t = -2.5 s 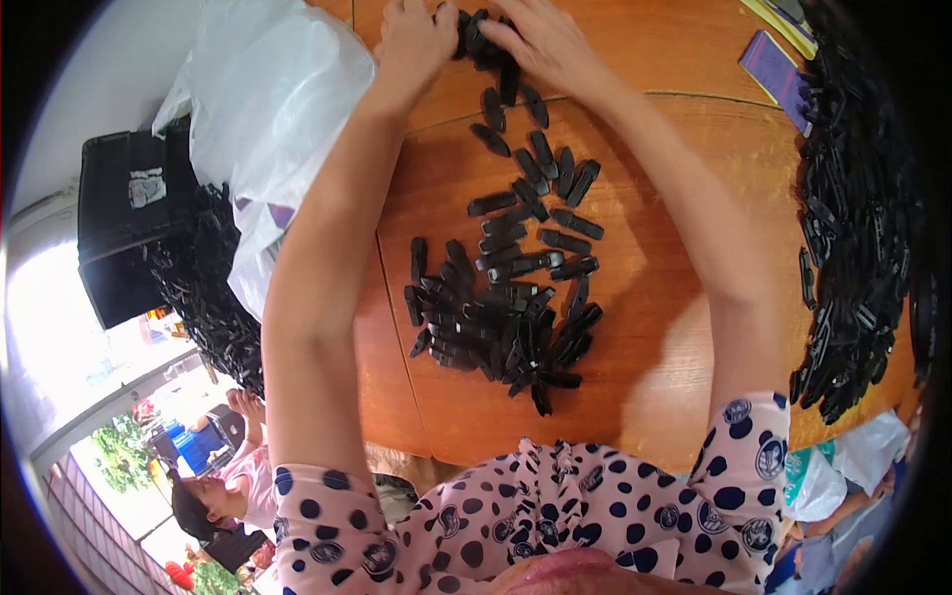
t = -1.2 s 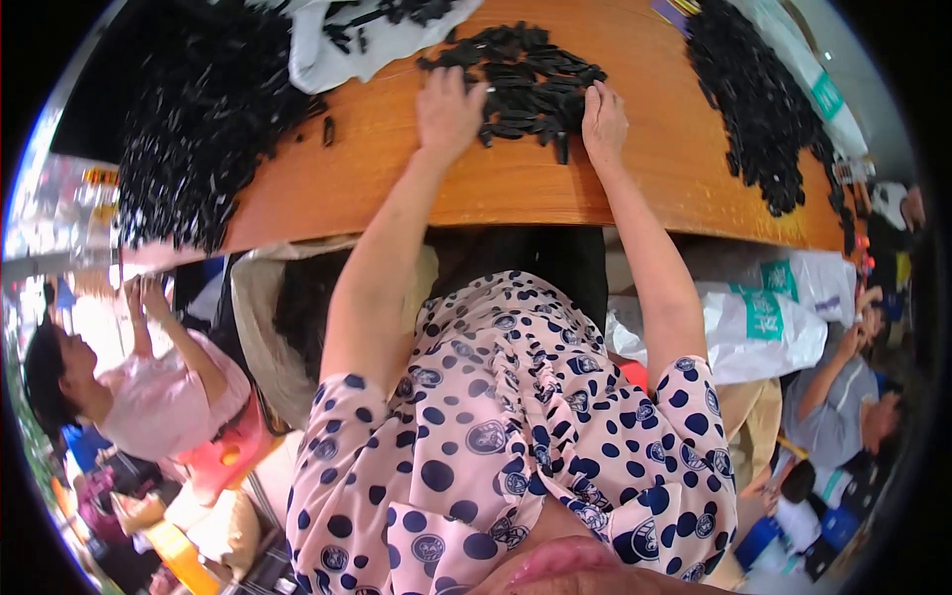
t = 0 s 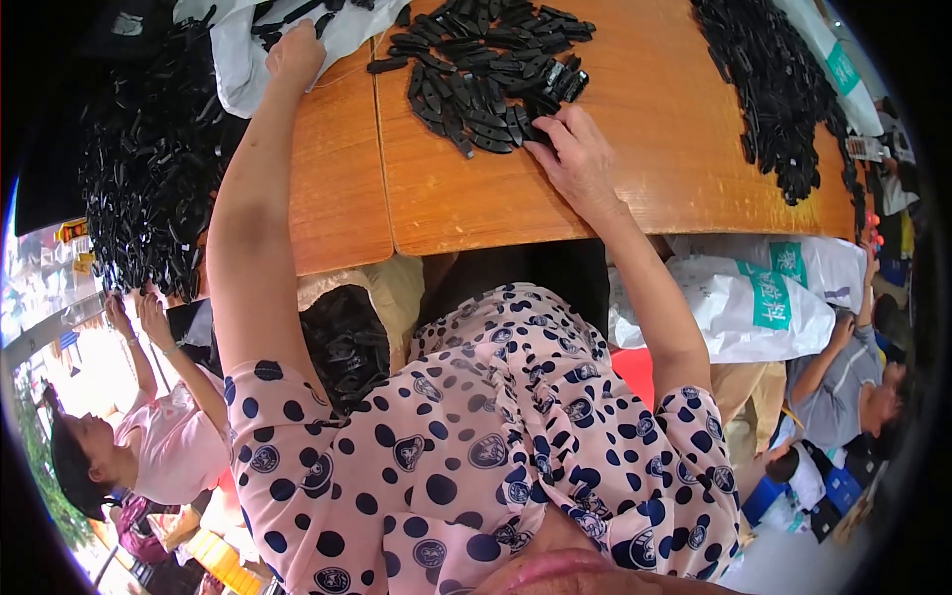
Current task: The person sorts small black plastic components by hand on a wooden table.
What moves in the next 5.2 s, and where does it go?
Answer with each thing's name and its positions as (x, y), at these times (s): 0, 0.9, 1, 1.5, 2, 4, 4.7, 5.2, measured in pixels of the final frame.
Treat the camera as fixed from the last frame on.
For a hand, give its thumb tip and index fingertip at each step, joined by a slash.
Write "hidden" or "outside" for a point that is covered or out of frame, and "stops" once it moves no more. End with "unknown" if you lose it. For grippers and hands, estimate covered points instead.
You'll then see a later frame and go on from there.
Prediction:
white woven plastic sack: (283, 45) (283, 45) (283, 45) (283, 45) (283, 45) (283, 45) (283, 45) outside
black plastic clip piece: hidden (457, 138) (462, 134) (463, 156) (437, 157) hidden hidden hidden
black plastic clip lever: (541, 134) (501, 140) (499, 156) (488, 167) (462, 166) hidden hidden hidden
black plastic clip: hidden hidden hidden hidden hidden (413, 159) (278, 333) hidden
left hand: (315, 40)/(307, 36) (470, 160)/(449, 118) (477, 162)/(458, 116) (466, 157)/(465, 143) (446, 160)/(446, 142) (430, 152)/(418, 137) (288, 329)/(275, 313) (255, 119)/(243, 96)
right hand: (534, 144)/(542, 127) (499, 156)/(510, 143) (487, 164)/(501, 150) (481, 182)/(493, 159) (460, 184)/(471, 179) (437, 172)/(447, 154) (397, 90)/(407, 51) (443, 50)/(452, 33)

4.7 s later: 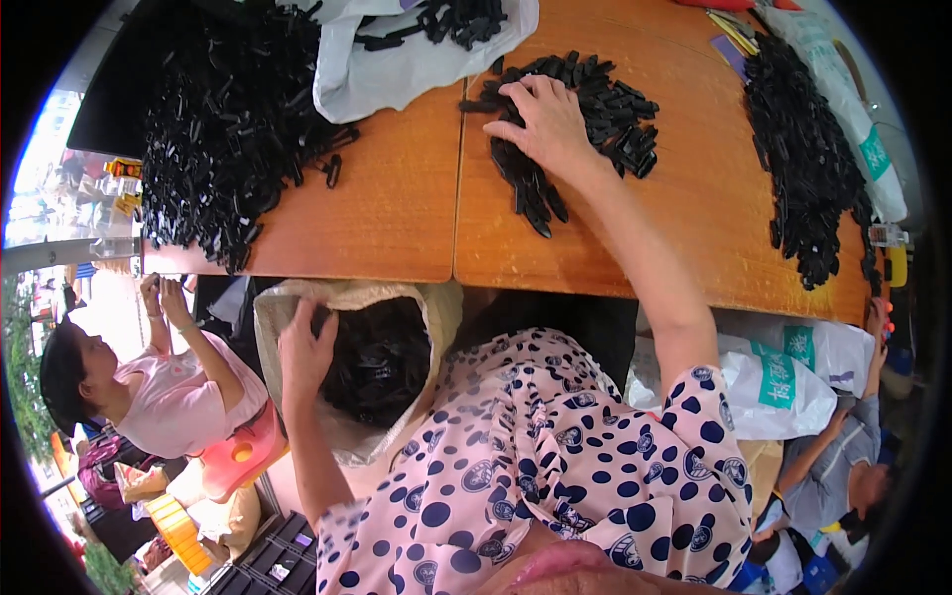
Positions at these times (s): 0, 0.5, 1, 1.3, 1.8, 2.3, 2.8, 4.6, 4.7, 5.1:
white woven plastic sack: (409, 52) (417, 12) outside outside (419, 15) (417, 22) (413, 15) (380, 6) outside outside
black plastic slotted piece: hidden hidden hidden hidden (392, 101) (405, 86) stops
black plastic slotted piece: hidden hidden hidden hidden (372, 96) (420, 78) stops
left hand: (331, 317)/(322, 299) (353, 118)/(346, 94) (446, 29)/(455, 26) (429, 71)/(423, 72) (392, 76)/(381, 58) (282, 28)/(281, 19) outside outside outside (415, 9)/(413, 8)
right hand: (484, 130)/(499, 97) (526, 103)/(536, 89) (506, 66)/(488, 22) (460, 72)/(449, 57) (460, 75)/(453, 64) (456, 74)/(449, 62) (462, 77)/(455, 64) (436, 86)/(424, 74) (463, 81)/(452, 66) (455, 67)/(444, 54)

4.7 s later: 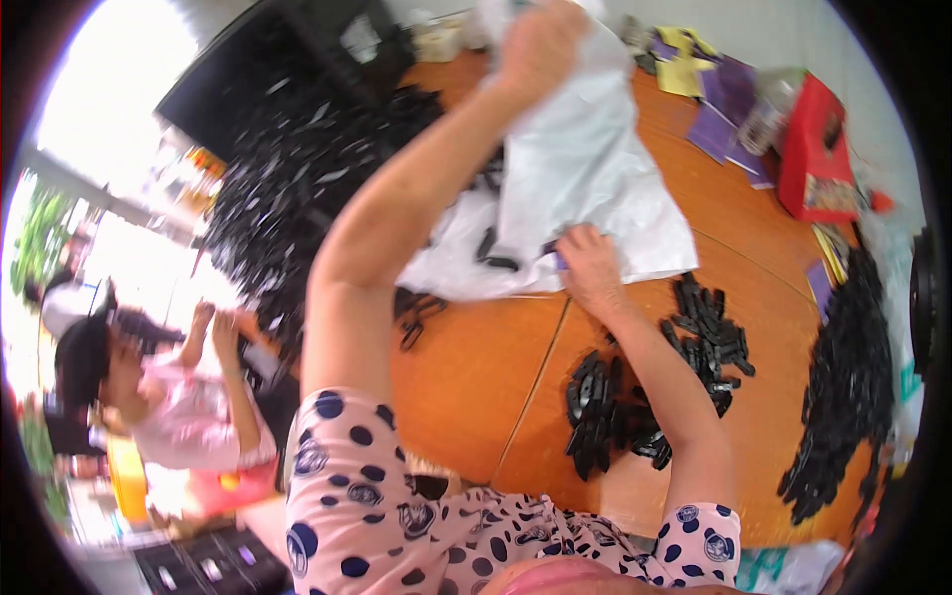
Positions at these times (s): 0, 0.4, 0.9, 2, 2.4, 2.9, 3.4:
white woven plastic sack: (565, 171) (513, 116) (525, 174) (553, 144) (543, 156) (560, 217) (539, 212)
black plastic slotted piece: (486, 242) (486, 242) (486, 242) (486, 242) (486, 242) (503, 264) hidden
bunch of black plastic slotted pieces: (488, 171) (488, 171) (488, 171) (502, 180) (371, 150) hidden hidden
left hand: (543, 14)/(539, 8) (527, 170)/(526, 168) (564, 265)/(563, 260) (501, 234)/(496, 214) (366, 202)/(365, 202) (503, 285)/(502, 259) (450, 250)/(452, 249)
right hand: (552, 264)/(546, 246) (548, 242)/(540, 223) (490, 159)/(511, 90) (635, 58)/(639, 44) (631, 84)/(635, 65) (626, 83)/(624, 58) (634, 93)/(638, 60)

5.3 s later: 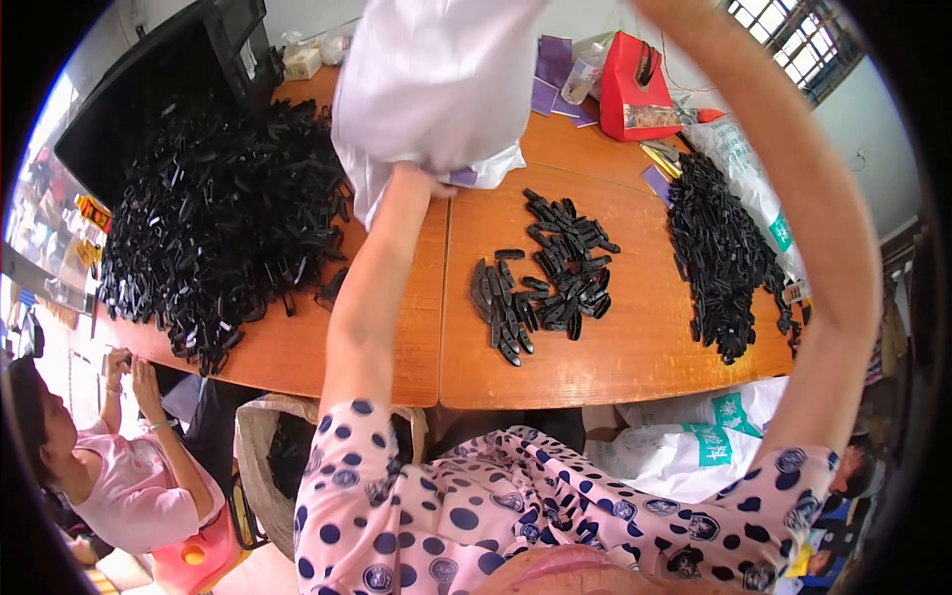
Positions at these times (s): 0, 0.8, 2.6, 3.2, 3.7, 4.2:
white woven plastic sack: (434, 89) (444, 168) (272, 97) (368, 55) (428, 116) (435, 122)
left hand: (409, 136)/(441, 142) (519, 186)/(536, 70) (325, 282)/(324, 213) (376, 73)/(361, 78) (350, 22)/(342, 31) outside
right hand: outside (460, 342)/(458, 319) (548, 131)/(605, 96) (516, 64)/(507, 64) (576, 24)/(564, 24) (589, 10)/(576, 9)

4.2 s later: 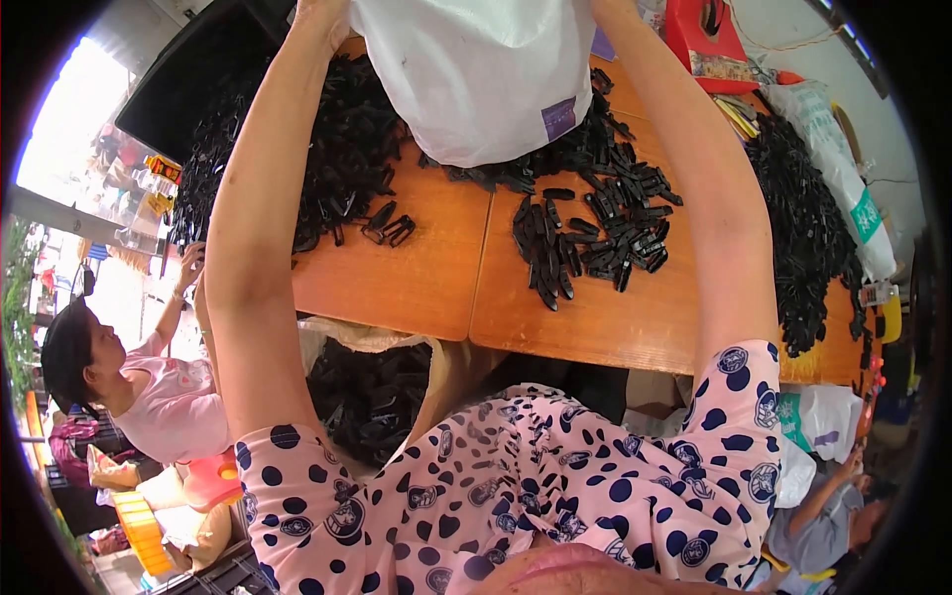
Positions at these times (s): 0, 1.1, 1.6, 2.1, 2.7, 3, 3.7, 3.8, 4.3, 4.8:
white woven plastic sack: (473, 67) (738, 129) (551, 70) (603, 1) (277, 70) stops
black plastic clip piece: hidden hidden hidden hidden hidden hidden (451, 207) (456, 218) (513, 278) (531, 306)
black plastic clip lever: hidden hidden hidden hidden hidden (649, 266) (640, 299) (627, 309) (550, 292) (605, 296)

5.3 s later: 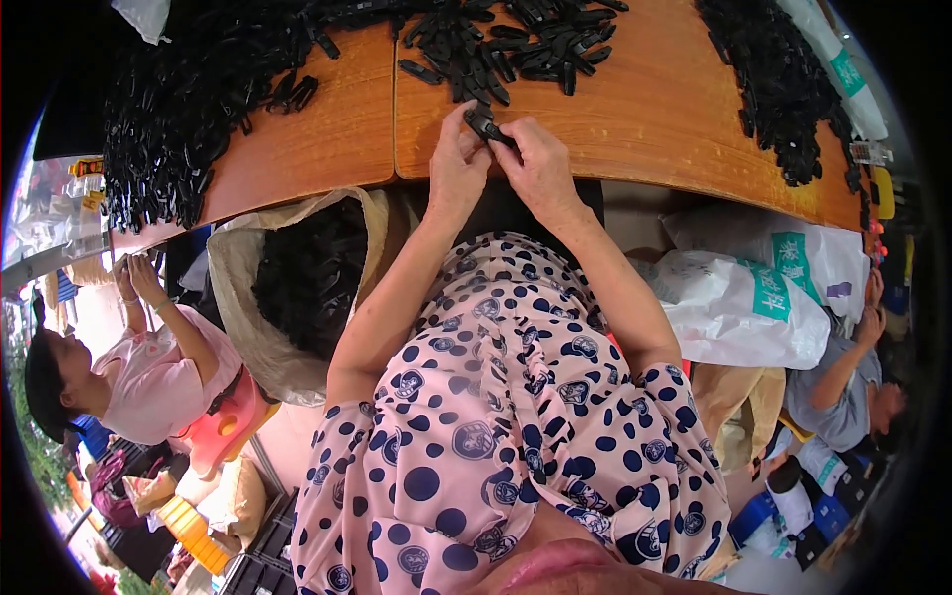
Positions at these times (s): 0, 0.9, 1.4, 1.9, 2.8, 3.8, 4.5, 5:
black plastic clip piece: (479, 122) (453, 139) hidden hidden hidden hidden hidden hidden
black plastic clip lever: (501, 138) (472, 150) hidden hidden hidden hidden hidden hidden
black plastic clip piece: (419, 71) (419, 71) (421, 83) (431, 98) (450, 105) hidden hidden hidden
black plastic clip lever: hidden hidden (490, 102) (496, 94) (468, 115) hidden hidden hidden
black plastic clip piece: hidden (329, 38) (329, 38) (329, 38) (329, 38) (329, 38) (325, 55) (397, 74)
black plastic clip lever: hidden hidden hidden hidden hidden hidden (602, 83) (484, 94)
left hand: (491, 147)/(474, 107) (445, 119)/(456, 121) (408, 95)/(409, 81) (450, 85)/(452, 82) (449, 113)/(450, 103) (258, 281)/(249, 270) (317, 62)/(327, 43) (402, 86)/(396, 73)
right hand: (497, 145)/(505, 135) (478, 159)/(490, 156) (501, 101)/(500, 91) (511, 90)/(504, 96) (465, 119)/(458, 117) (567, 84)/(578, 74) (601, 91)/(600, 76) (498, 96)/(484, 88)

